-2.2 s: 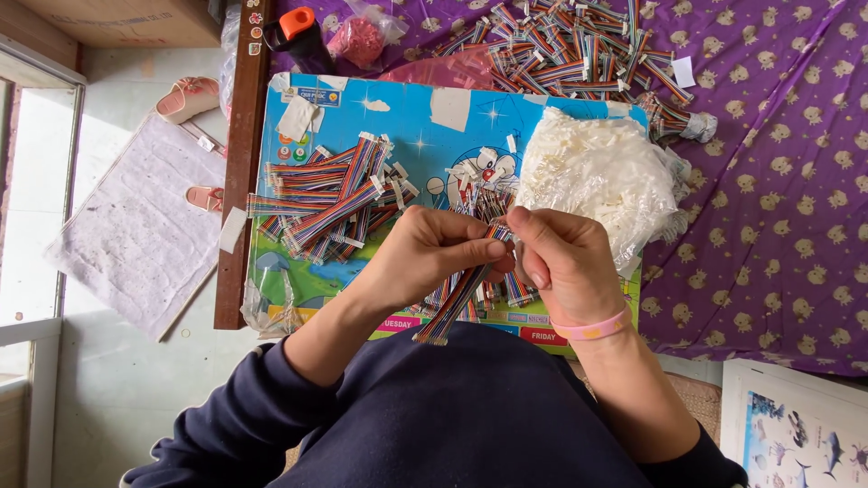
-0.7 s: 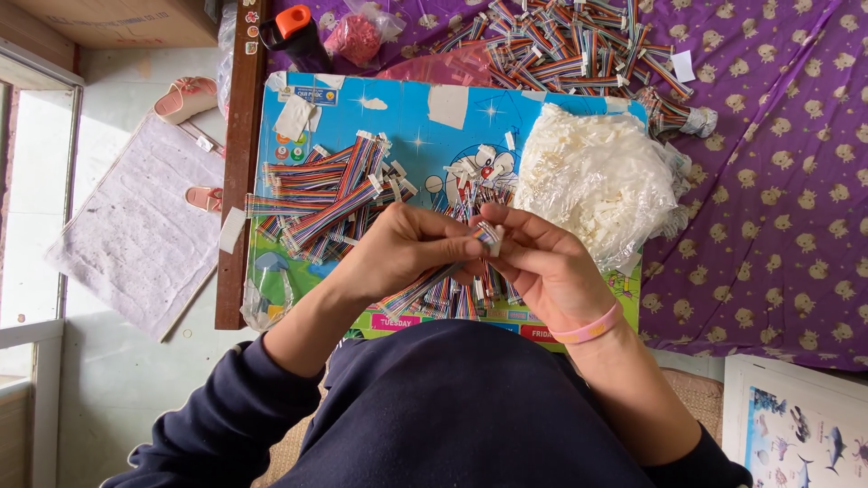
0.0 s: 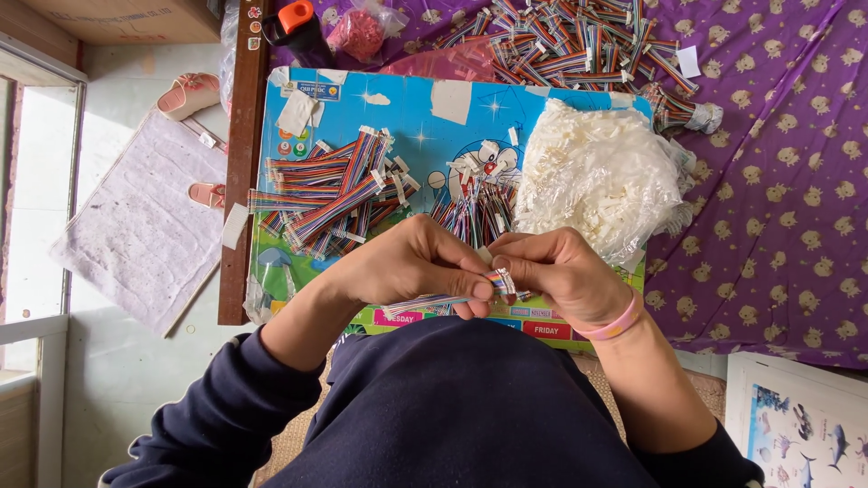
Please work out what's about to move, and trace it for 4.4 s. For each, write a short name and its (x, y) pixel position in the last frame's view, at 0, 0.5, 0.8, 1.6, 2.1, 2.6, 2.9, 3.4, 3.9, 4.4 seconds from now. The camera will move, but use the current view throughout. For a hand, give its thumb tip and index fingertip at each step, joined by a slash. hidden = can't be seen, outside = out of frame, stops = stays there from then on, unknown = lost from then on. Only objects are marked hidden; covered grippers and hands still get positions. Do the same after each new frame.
multicolored ribbon cable: (441, 296) (419, 288) (414, 287) (424, 280) (427, 276) (436, 267) (431, 275) (456, 248) (461, 249) (360, 203)
left hand: (491, 297)/(497, 294) (479, 286)/(487, 282) (479, 283)/(485, 281) (480, 261)/(478, 277) (483, 266)/(481, 286) (472, 259)/(471, 285) (475, 263)/(473, 290) (470, 252)/(461, 276) (467, 253)/(463, 267) (380, 201)/(377, 177)
right hand: (492, 261)/(480, 265) (511, 270)/(498, 258) (511, 274)/(497, 261) (495, 254)/(491, 250) (487, 263)/(486, 259) (480, 257)/(481, 257) (482, 260)/(480, 257) (484, 246)/(483, 240) (485, 248)/(482, 246) (625, 205)/(623, 197)

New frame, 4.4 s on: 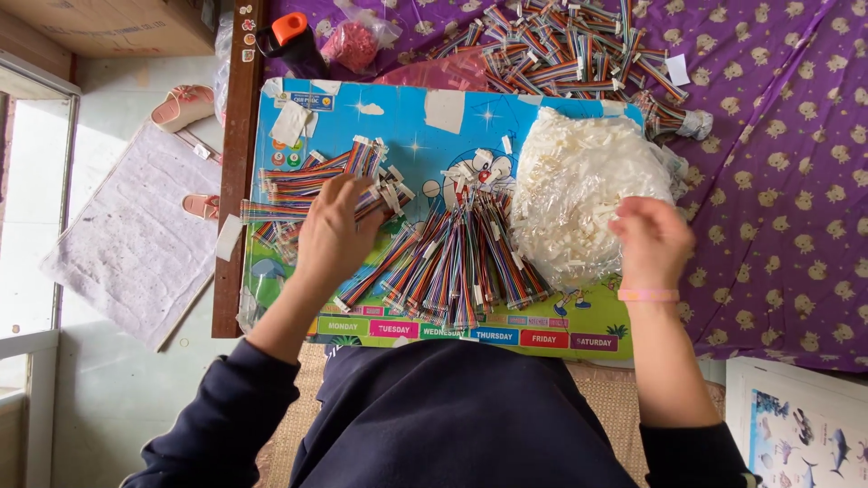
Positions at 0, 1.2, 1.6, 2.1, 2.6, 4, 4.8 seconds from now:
multicolored ribbon cable: (355, 214) (341, 230) stops
multicolored ribbon cable: hidden (416, 232) (467, 217) (475, 223) (455, 205) (468, 287) (461, 299)
left hand: (376, 212)/(372, 188) (410, 246)/(401, 248) (462, 234)/(474, 216) (469, 243)/(484, 252) (500, 246)/(494, 270) (514, 245)/(510, 258) (511, 253)/(504, 269)
right hand: (621, 213)/(619, 205) (609, 208)/(605, 194) (580, 231)/(552, 246) (504, 276)/(516, 308) (481, 278)/(494, 308) (510, 203)/(512, 240) (492, 220)/(489, 239)

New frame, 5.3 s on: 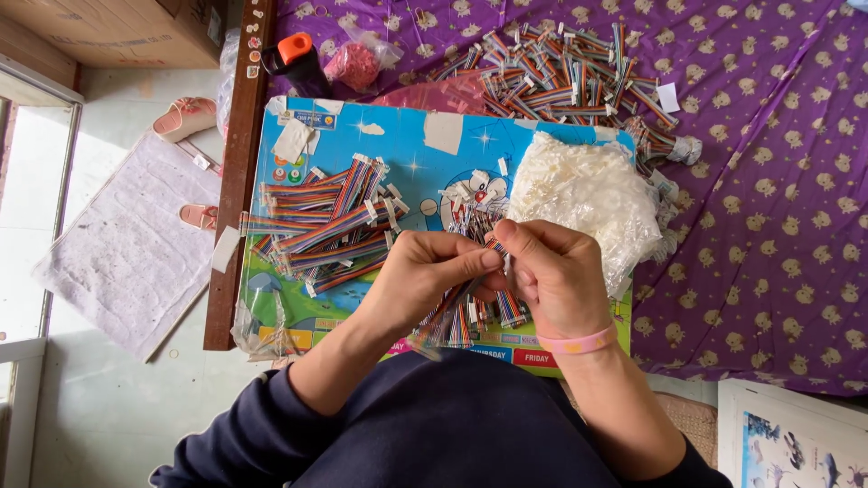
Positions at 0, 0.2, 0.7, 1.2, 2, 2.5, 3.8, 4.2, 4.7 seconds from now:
multicolored ribbon cable: (454, 301) (471, 248) (477, 258) (476, 265) (465, 275) (457, 296) (409, 311) (407, 313) (405, 321)
handful of small white plastic connectors: hidden (526, 273) hidden hidden (520, 285) (519, 313) (538, 294) (537, 291) (525, 295)
left hand: (500, 258)/(500, 275) (484, 235)/(493, 250) (482, 257)/(484, 274) (490, 263)/(495, 280) (476, 264)/(482, 278) (485, 291)/(486, 307) (470, 306)/(472, 313) (473, 305)/(474, 314) (465, 307)/(464, 321)
right hand: (502, 224)/(497, 245) (520, 221)/(490, 217) (498, 248)/(478, 247) (499, 247)/(487, 244) (509, 241)/(478, 232) (497, 270)/(486, 255) (500, 299)/(488, 284) (498, 298)/(487, 285) (483, 296)/(478, 289)

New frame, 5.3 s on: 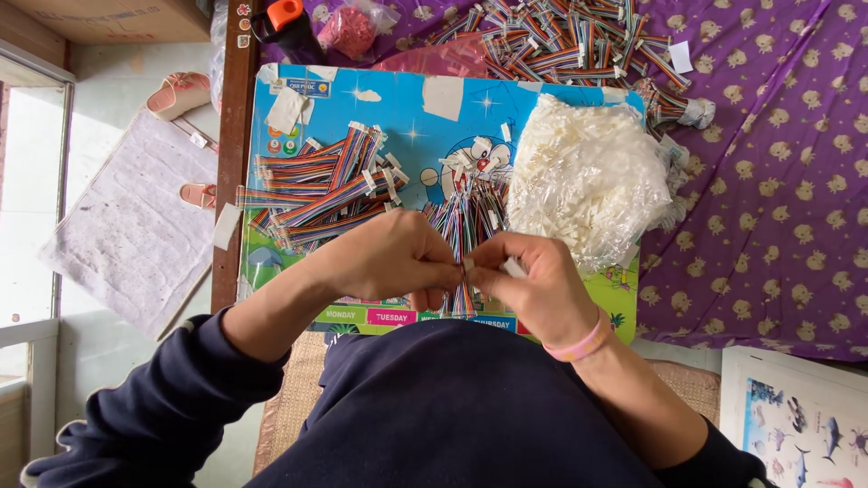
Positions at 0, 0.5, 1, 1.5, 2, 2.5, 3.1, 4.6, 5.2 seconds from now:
multicolored ribbon cable: (420, 278) (447, 248) (355, 230) (347, 241) (347, 241) (347, 241) hidden hidden hidden
multicolored ribbon cable: hidden hidden hidden (421, 232) (416, 227) (411, 216) (447, 191) (438, 231) (446, 278)
handful of small white plastic connectors: (514, 268) (521, 250) (537, 252) hidden hidden hidden (465, 256) hidden hidden
left hand: (461, 278)/(456, 300) (464, 260)/(459, 280) (401, 231)/(389, 207) (407, 271)/(390, 260) (409, 261)/(400, 252) (411, 247)/(407, 250) (455, 218)/(452, 226) (454, 158)/(463, 169) (494, 232)/(490, 247)
right hand: (469, 269)/(461, 269) (475, 249)/(474, 243) (521, 201)/(500, 209) (443, 254)/(437, 247) (410, 269)/(417, 245) (396, 241)/(416, 241) (452, 230)/(449, 228) (476, 241)/(476, 276) (481, 189)/(470, 204)

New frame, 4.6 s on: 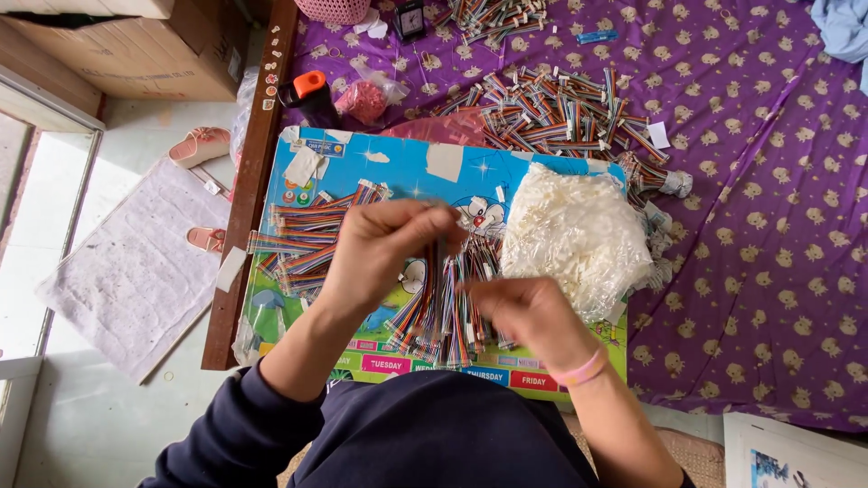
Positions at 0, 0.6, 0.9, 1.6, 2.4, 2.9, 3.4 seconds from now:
multicolored ribbon cable: (437, 278) (443, 320) (444, 319) (436, 332) (430, 330) (415, 345) (399, 339)
handful of small white plastic connectors: hidden hidden hidden hidden (516, 320) (529, 331) (543, 343)
left hand: (453, 216)/(461, 225) (486, 282)/(483, 294) (489, 287)/(485, 299) (484, 290)/(480, 302) (479, 308)/(478, 324) (478, 333)/(479, 344) (472, 333)/(472, 347)
right hand: (471, 290)/(470, 322) (476, 243)/(466, 256) (483, 246)/(477, 262) (488, 252)/(471, 270) (487, 285)/(473, 266) (491, 310)/(478, 299) (496, 324)/(484, 309)

